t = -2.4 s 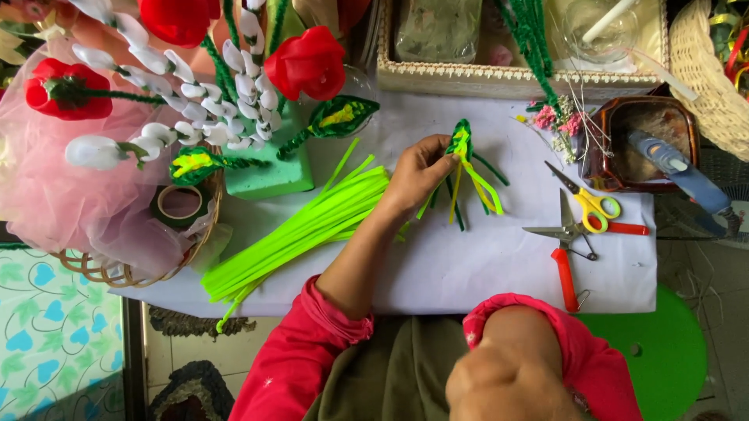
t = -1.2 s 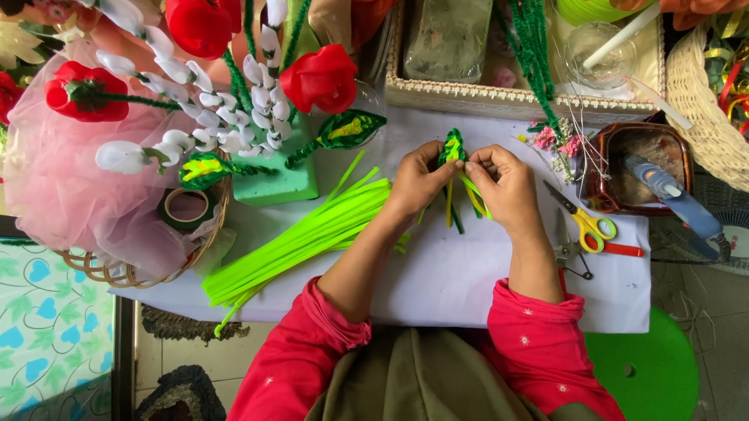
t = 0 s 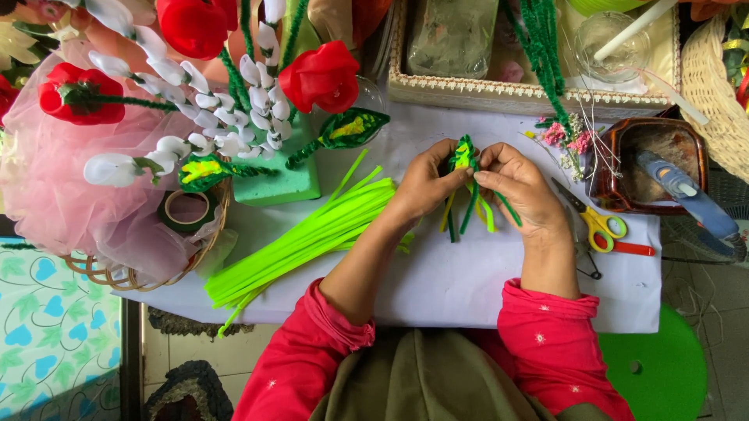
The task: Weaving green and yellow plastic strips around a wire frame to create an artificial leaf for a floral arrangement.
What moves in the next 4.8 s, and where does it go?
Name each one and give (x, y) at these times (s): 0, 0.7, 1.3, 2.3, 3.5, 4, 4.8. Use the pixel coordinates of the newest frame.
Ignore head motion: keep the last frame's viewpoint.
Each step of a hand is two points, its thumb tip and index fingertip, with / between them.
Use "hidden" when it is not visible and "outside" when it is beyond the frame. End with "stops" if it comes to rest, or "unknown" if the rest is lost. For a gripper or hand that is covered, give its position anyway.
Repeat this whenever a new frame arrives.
green and yellow woven pipe-cleaner leaf: (465, 163) (464, 162) (469, 159) (485, 155) (485, 158) (494, 156) (496, 154)
left hand: (472, 166)/(473, 156) (470, 162)/(465, 163) (471, 157)/(459, 164) (464, 161)/(463, 153) (469, 169)/(468, 158) (468, 169)/(464, 154) (474, 175)/(472, 154)
right hand: (476, 175)/(483, 161) (480, 173)/(478, 159) (472, 172)/(476, 164) (487, 162)/(500, 153) (485, 167)/(494, 158) (494, 162)/(506, 151) (497, 164)/(506, 150)

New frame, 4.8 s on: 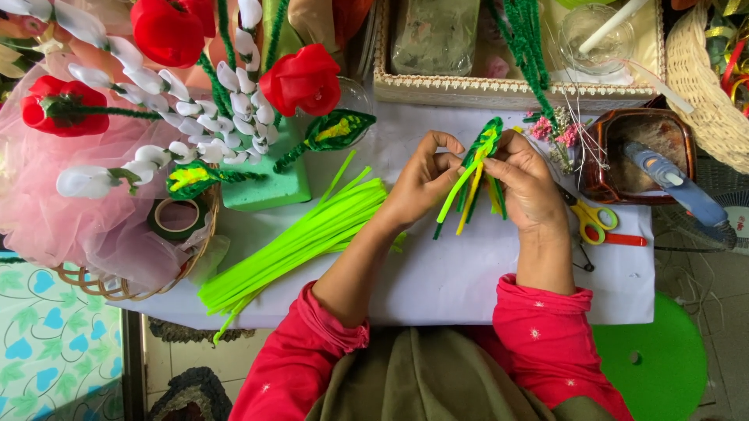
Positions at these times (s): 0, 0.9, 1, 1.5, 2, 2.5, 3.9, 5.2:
green and yellow woven pipe-cleaner leaf: (482, 151) (477, 154) (474, 155) (473, 153) (480, 150) (480, 151) (462, 150) (457, 149)
left hand: (461, 172)/(459, 152) (461, 169)/(459, 169) (460, 168)/(459, 169) (449, 169)/(456, 158) (458, 162)/(467, 157) (463, 158)/(462, 153) (460, 163)/(459, 154) (458, 160)/(460, 160)
right hand: (485, 161)/(492, 147) (474, 164)/(488, 151) (474, 164)/(486, 151) (472, 161)/(481, 150) (479, 159)/(486, 146) (477, 161)/(488, 148) (471, 161)/(472, 145) (473, 163)/(471, 155)

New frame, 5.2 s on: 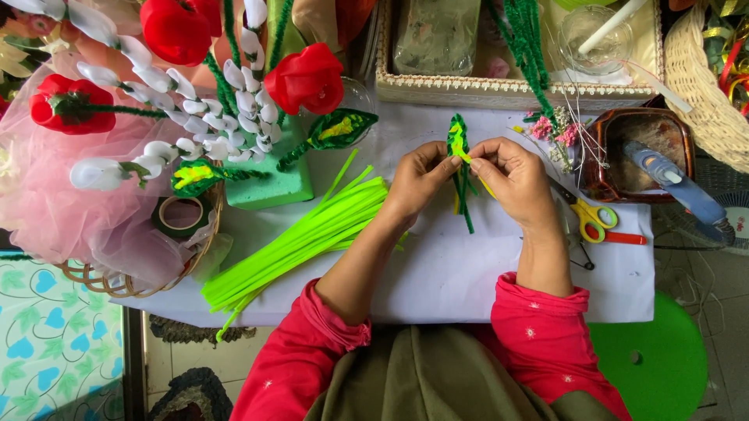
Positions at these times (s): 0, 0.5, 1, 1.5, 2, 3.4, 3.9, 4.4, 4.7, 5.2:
left hand: (459, 158)/(461, 159) (464, 167)/(465, 158) (460, 159)/(462, 153) (458, 160)/(461, 160) (469, 164)/(463, 152) (458, 160)/(461, 151) (454, 155)/(456, 146) stops
right hand: (474, 161)/(472, 154) (475, 159)/(483, 152) (476, 172)/(484, 154) (476, 180)/(478, 160) (478, 175)/(478, 158) (478, 158)/(476, 154) (473, 159)/(473, 159) (469, 162)/(473, 155) (478, 159)/(475, 155) (476, 163)/(468, 155)

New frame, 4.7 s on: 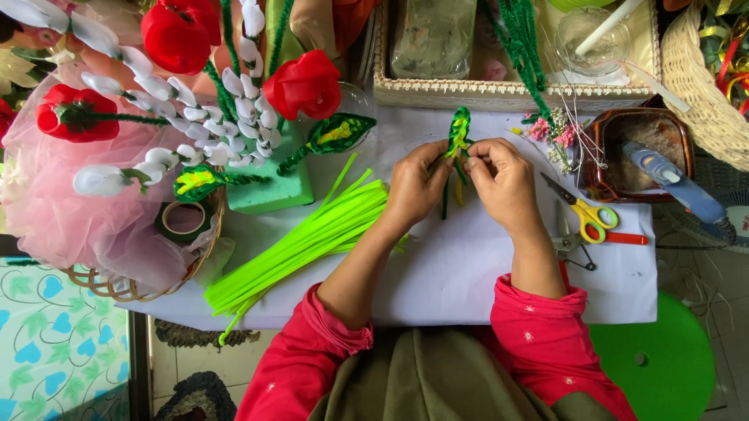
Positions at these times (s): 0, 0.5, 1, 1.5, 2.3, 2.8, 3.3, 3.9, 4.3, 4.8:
left hand: (449, 160)/(449, 147) (450, 157)/(453, 144) (458, 163)/(456, 146) (453, 163)/(452, 145) (457, 173)/(452, 154) (454, 171)/(444, 144) (473, 293)/(537, 292) (433, 250)/(476, 245) (426, 263)/(467, 252) (453, 291)/(493, 270)
right hand: (476, 161)/(472, 157) (473, 164)/(465, 157) (458, 168)/(469, 159) (455, 169)/(467, 158) (464, 170)/(473, 158) (466, 170)/(474, 158) (473, 164)/(481, 155) stops

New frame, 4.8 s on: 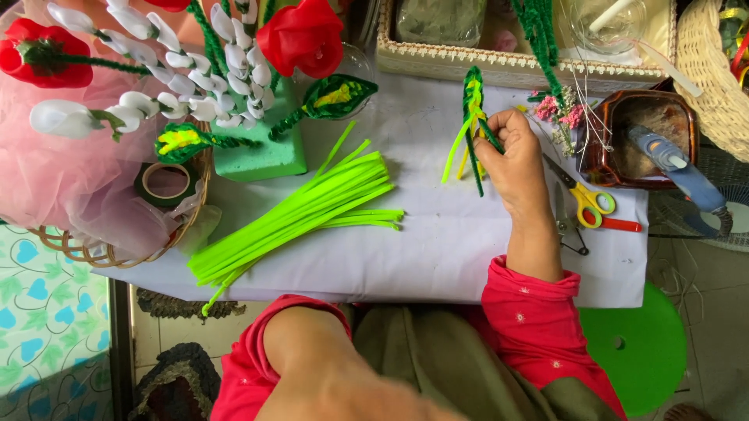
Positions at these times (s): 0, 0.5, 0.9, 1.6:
left hand: (477, 269)/(519, 250) (461, 150)/(464, 113) (459, 153)/(458, 122) (441, 129)/(449, 127)

